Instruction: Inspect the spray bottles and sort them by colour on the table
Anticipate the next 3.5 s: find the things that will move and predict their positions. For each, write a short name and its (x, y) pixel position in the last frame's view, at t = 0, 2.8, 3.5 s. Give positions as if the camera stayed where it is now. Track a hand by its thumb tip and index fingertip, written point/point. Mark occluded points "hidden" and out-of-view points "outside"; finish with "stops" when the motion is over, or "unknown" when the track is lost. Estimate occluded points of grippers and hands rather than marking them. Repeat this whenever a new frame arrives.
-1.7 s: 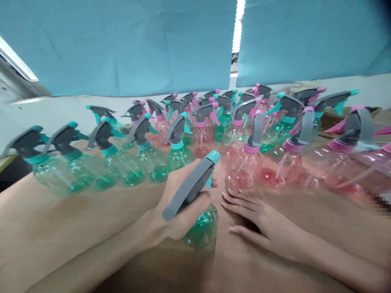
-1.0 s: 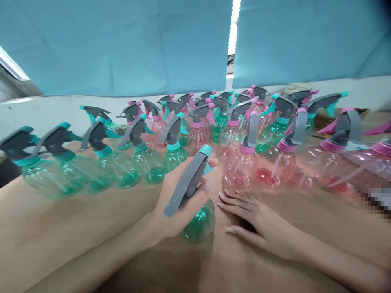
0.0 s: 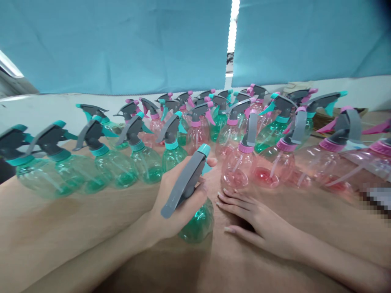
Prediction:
left hand: (206, 186)/(215, 167) (205, 186)/(217, 171) (212, 185)/(220, 179)

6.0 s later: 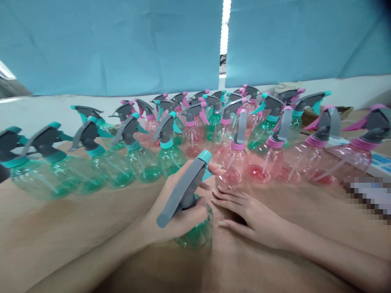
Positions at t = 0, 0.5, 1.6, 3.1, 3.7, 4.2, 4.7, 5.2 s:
green spray bottle: (192, 212) (192, 213) hidden (200, 166) (199, 151) (199, 145) stops
right hand: (221, 227)/(210, 199) (221, 227)/(210, 199) (221, 232)/(211, 200) (196, 182)/(201, 158) (198, 162)/(200, 150) (199, 166)/(202, 134) (248, 165)/(250, 151) (224, 153)/(235, 140)

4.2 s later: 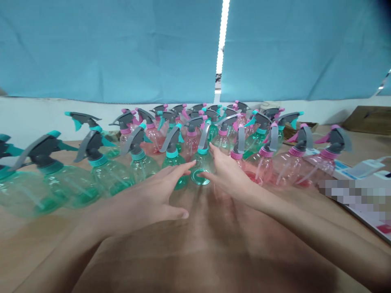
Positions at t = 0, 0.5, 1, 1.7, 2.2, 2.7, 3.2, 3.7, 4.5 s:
pink spray bottle: (236, 157) (236, 157) (239, 161) (247, 212) (238, 218) (229, 202) (226, 198) (226, 196) (230, 192)
left hand: (188, 212)/(194, 162) (209, 225)/(214, 179) (226, 186)/(224, 172) (257, 189)/(249, 164) (235, 196)/(247, 175) (224, 187)/(236, 171) (221, 188)/(226, 184) (219, 184)/(224, 181) (219, 184)/(227, 174)
right hand: (203, 174)/(205, 144) (248, 172)/(248, 160) (227, 161)/(234, 150) (212, 241)/(222, 201) (237, 222)/(226, 199) (237, 232)/(224, 199) unknown

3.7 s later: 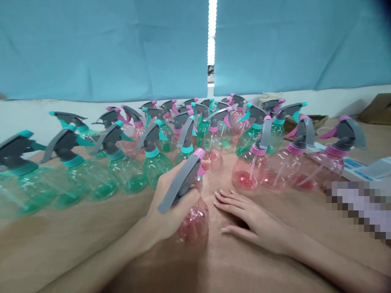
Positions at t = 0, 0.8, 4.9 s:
left hand: (195, 189)/(201, 186) (195, 190)/(204, 178) (191, 187)/(193, 188)

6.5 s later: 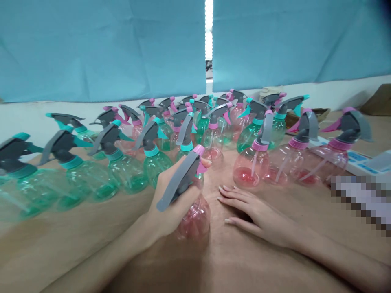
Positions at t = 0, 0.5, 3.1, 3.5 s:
pink spray bottle: (191, 203) (192, 203) (203, 224) hidden
left hand: (193, 186)/(201, 180) (202, 187)/(210, 170) (212, 213)/(222, 187) unknown

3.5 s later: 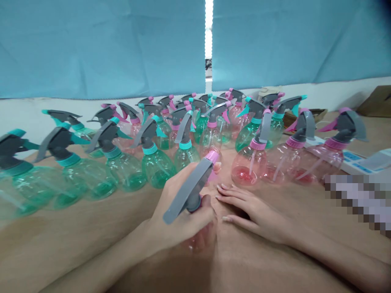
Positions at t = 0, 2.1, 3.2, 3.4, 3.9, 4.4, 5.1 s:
pink spray bottle: hidden (197, 214) (220, 160) (218, 156) (218, 150) stops
right hand: (226, 221)/(215, 198) (221, 243)/(212, 198) (217, 175)/(223, 160) (216, 170)/(224, 157) (217, 162)/(224, 150) (244, 170)/(243, 159) (245, 157)/(254, 139)

